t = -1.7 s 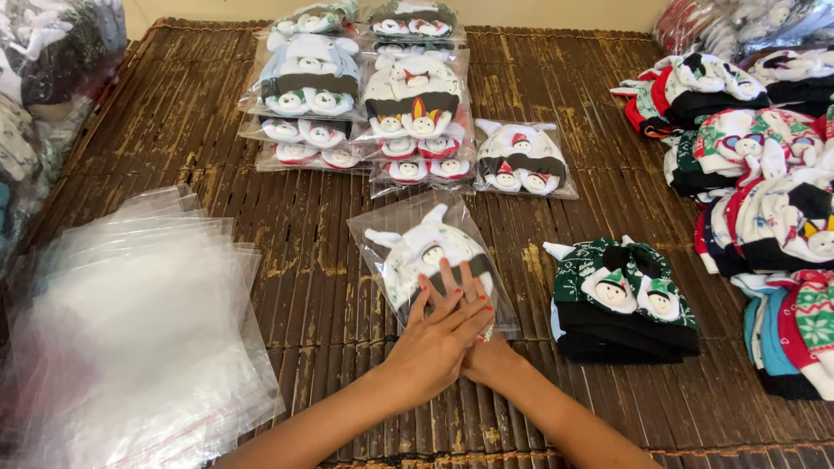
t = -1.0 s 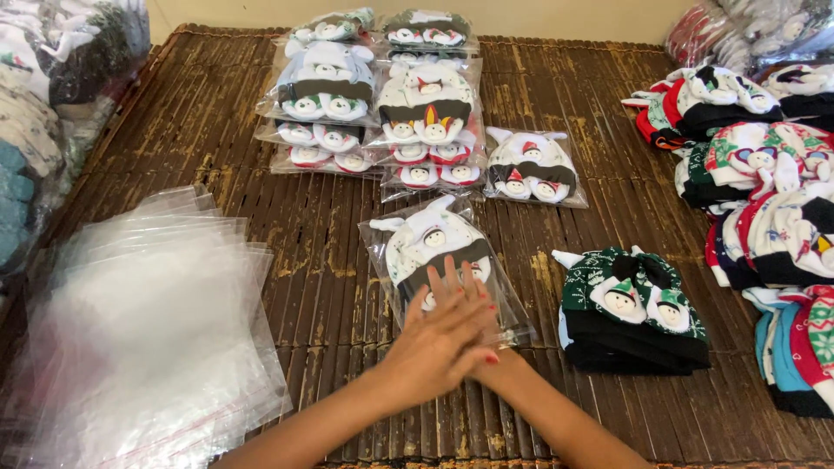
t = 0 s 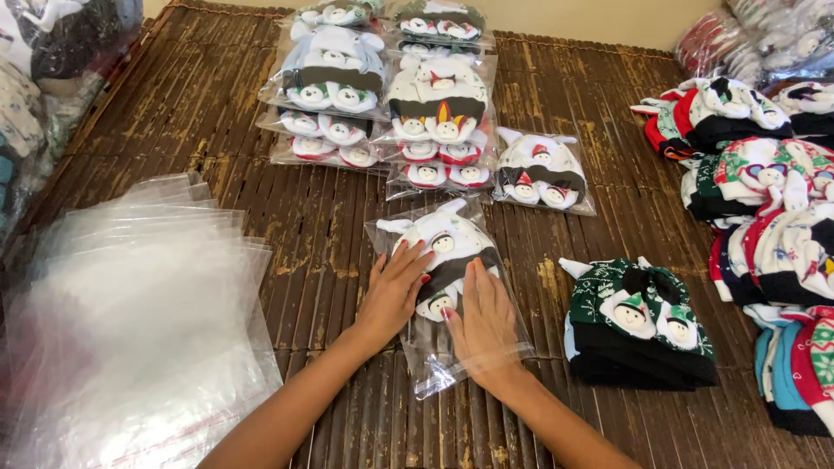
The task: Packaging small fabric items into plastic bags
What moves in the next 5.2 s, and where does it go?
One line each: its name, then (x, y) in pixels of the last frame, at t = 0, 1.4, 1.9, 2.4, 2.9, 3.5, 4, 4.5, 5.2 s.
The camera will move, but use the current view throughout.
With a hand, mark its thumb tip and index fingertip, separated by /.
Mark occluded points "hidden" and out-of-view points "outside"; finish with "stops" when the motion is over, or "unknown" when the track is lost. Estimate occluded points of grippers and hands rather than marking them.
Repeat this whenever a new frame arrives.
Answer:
clear bag with white baby hat and booties set: (447, 287) (450, 287) (451, 287) (453, 287) (454, 285) (449, 283) (448, 280) (443, 279) (456, 264)
left hand: (421, 282)/(431, 255) (407, 283)/(427, 251) (406, 285)/(428, 250) (412, 281)/(430, 253) (411, 281)/(434, 257) (388, 260)/(383, 258) (395, 325)/(390, 321) (379, 312)/(376, 308) (381, 308)/(385, 309)
right hand: (448, 313)/(472, 268) (427, 352)/(441, 299) (424, 333)/(437, 286) (452, 322)/(472, 277) (443, 313)/(463, 265) (512, 307)/(515, 280) (512, 288)/(508, 293) (510, 307)/(506, 309) (524, 313)/(518, 316)

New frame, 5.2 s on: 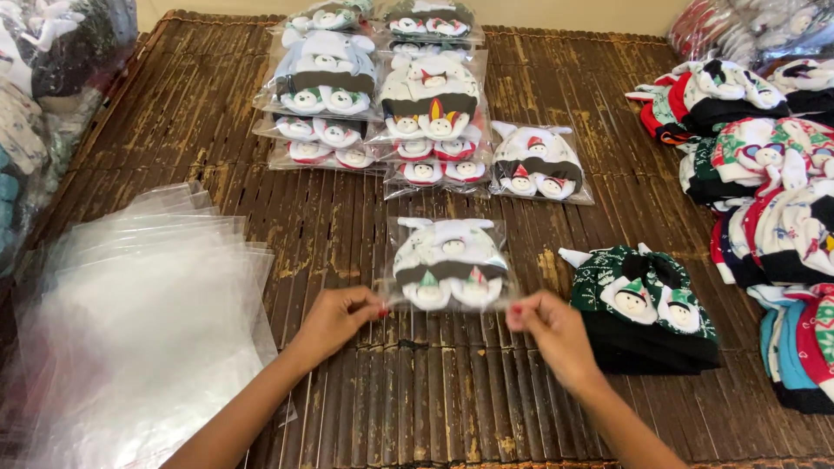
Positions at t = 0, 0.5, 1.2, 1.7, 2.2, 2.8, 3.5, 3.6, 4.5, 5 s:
clear bag with white baby hat and booties set: (448, 264) (441, 272) (558, 162) (537, 149) stops
green patterned baby hat with white ears: (641, 305) (641, 305) (641, 305) (641, 305) (641, 305) (633, 288) (469, 327) stops
green baby bootie with snowman face: (678, 302) (678, 302) (678, 302) (678, 302) (678, 302) (607, 306) (502, 312) (497, 312) (539, 283) (564, 303)
left hand: (378, 312)/(382, 313) (392, 296)/(376, 272) (508, 189)/(518, 182) (507, 177)/(503, 169) (453, 268)/(459, 257) (466, 322)/(475, 311) (450, 290)/(428, 273) (446, 304)/(428, 273) (432, 304)/(430, 256) (429, 301)/(435, 249)
right hand: (521, 311)/(515, 313) (498, 291)/(508, 269) (608, 190)/(602, 176) (582, 182)/(574, 164) (661, 280)/(654, 258) (673, 281)/(653, 256) (525, 293)/(505, 284) (522, 278)/(504, 277) (526, 284)/(523, 258) (496, 269)/(507, 280)

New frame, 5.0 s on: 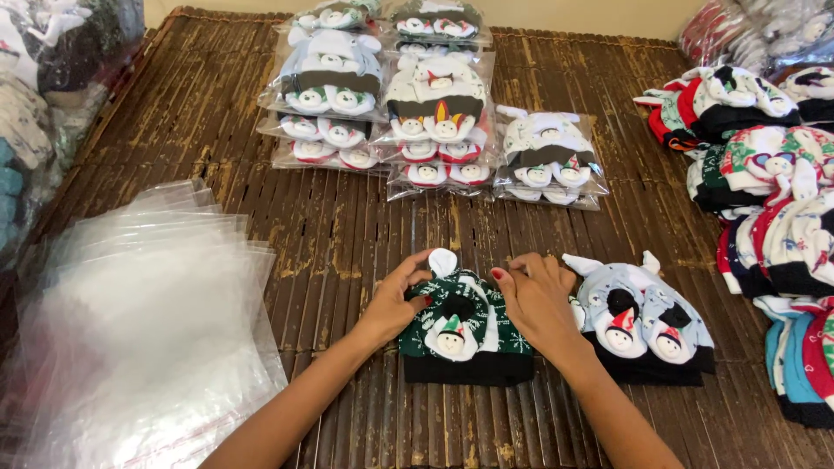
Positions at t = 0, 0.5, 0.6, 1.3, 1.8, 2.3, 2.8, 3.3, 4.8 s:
green patterned baby hat with white ears: (465, 328) (468, 322) (468, 317) (464, 316) (462, 317) (462, 312) (462, 297) stops
green baby bootie with snowman face: (452, 331) (452, 331) (452, 331) (454, 320) (480, 293) (464, 315) (463, 299) (465, 318) (447, 348)
left hand: (427, 303)/(435, 251) (426, 297)/(431, 243) (422, 297)/(429, 246) (408, 311)/(425, 270) (436, 376)/(443, 342) (420, 356)/(431, 338) (427, 331)/(436, 328) (429, 317)/(431, 316) (426, 349)/(432, 323)
right hand: (495, 272)/(507, 284) (494, 265)/(491, 244) (498, 259)/(489, 241) (465, 334)/(460, 315) (504, 296)/(496, 284) (492, 341)/(471, 322) (482, 320)/(463, 300) (473, 349)/(473, 320) (447, 366)/(462, 341)

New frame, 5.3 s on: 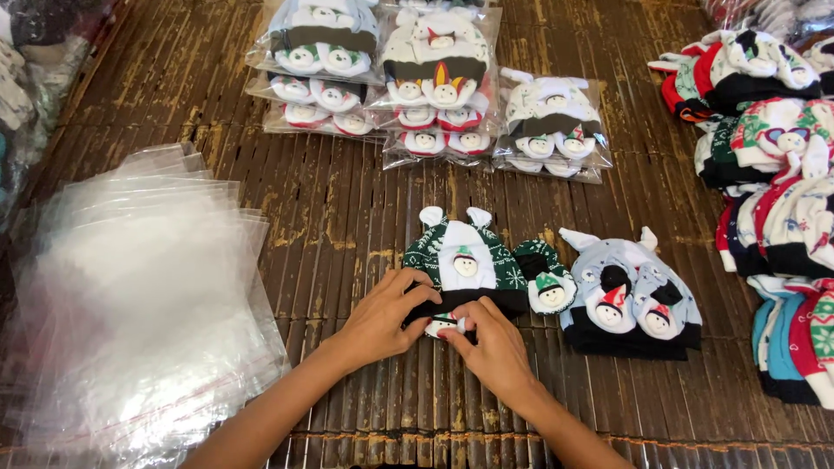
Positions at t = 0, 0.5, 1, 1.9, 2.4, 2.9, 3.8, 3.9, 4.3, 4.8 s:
green baby bootie with snowman face: (444, 324) (445, 318) (450, 313) (457, 309) stops
green baby bootie with snowman face: (546, 279) (546, 279) (546, 279) (543, 261) (492, 291) (506, 300) (502, 308) stops
left hand: (420, 320)/(433, 301) (424, 319)/(427, 312) (418, 323)/(423, 320) (475, 311)/(489, 300) (477, 287)/(483, 281) (495, 280)/(502, 276) (475, 305)/(497, 274) (480, 305)/(496, 270) (475, 305)/(490, 288) (441, 285)/(449, 280)
right hand: (445, 333)/(456, 320) (458, 332)/(452, 323) (454, 313)/(459, 312) (549, 279)/(547, 267) (514, 334)/(496, 307) (494, 326)/(487, 299) (506, 315)/(517, 296) (505, 313)/(514, 302) (506, 319)/(509, 313) (512, 294)/(514, 286)

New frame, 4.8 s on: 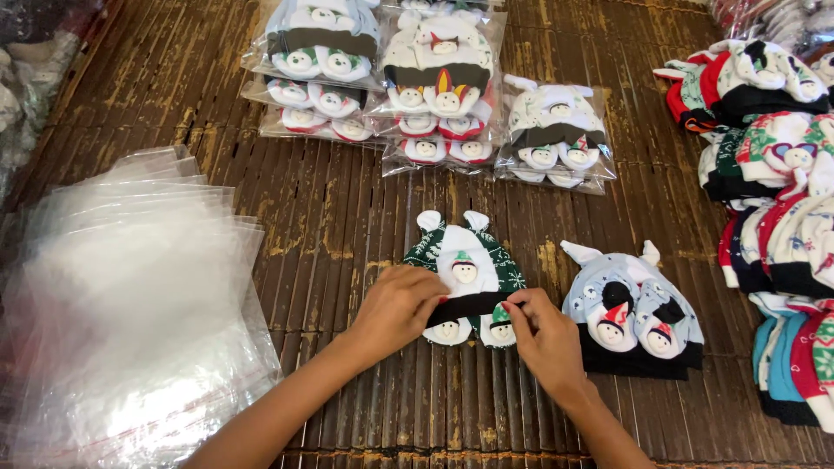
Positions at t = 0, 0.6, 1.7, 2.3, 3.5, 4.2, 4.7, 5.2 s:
left hand: (436, 299)/(444, 294) (418, 326)/(424, 313) (411, 332)/(424, 328) (434, 331)/(435, 313) (438, 361)/(429, 317) (440, 314)/(439, 312) (418, 309)/(437, 301) (404, 312)/(416, 304)
right hand: (508, 310)/(511, 302) (437, 341)/(455, 314) (451, 335)/(455, 332) (503, 322)/(497, 302) (513, 352)/(512, 303) (494, 323)/(493, 306) (494, 308)/(492, 300) (491, 315)/(485, 299)

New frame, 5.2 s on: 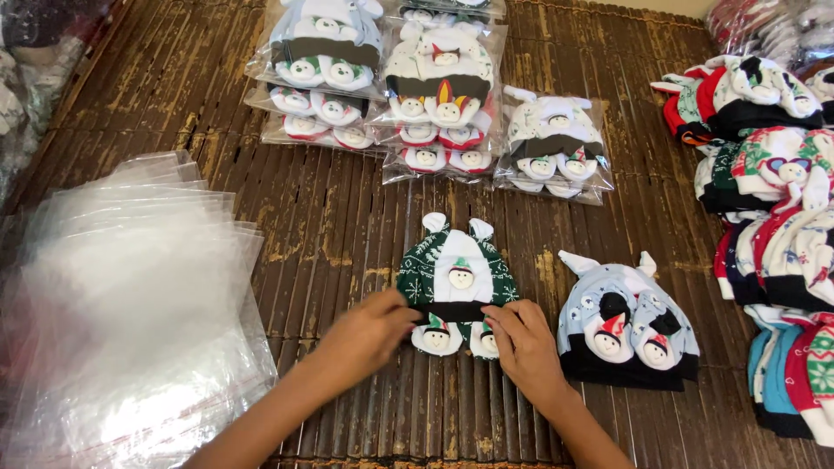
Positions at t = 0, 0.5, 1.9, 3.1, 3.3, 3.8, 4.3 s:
green patterned baby hat with white ears: (457, 278) (455, 280) (462, 283) (492, 355) (490, 380) (457, 353) (467, 353)
green baby bootie with snowman face: (437, 336) (437, 336) (437, 336) (487, 432) (491, 445) (466, 414) (465, 416)
green baby bootie with snowman face: (486, 339) (485, 340) (493, 342) (544, 425) (545, 447) (507, 417) hidden
clear plastic bag: hidden (136, 335) (434, 250) (440, 241) (438, 260) (428, 257) (412, 251)
left hand: (404, 322)/(416, 314) (160, 356)/(154, 348) (419, 290)/(425, 288) (447, 257)/(455, 253) (468, 300)/(461, 305) (456, 295)/(445, 302) (471, 289)/(481, 280)
right hand: (490, 325)/(485, 309) (492, 328)/(486, 307) (510, 291)/(501, 276) (506, 352)/(511, 312) (517, 400)/(518, 346) (464, 347)/(483, 312) (441, 354)/(441, 313)

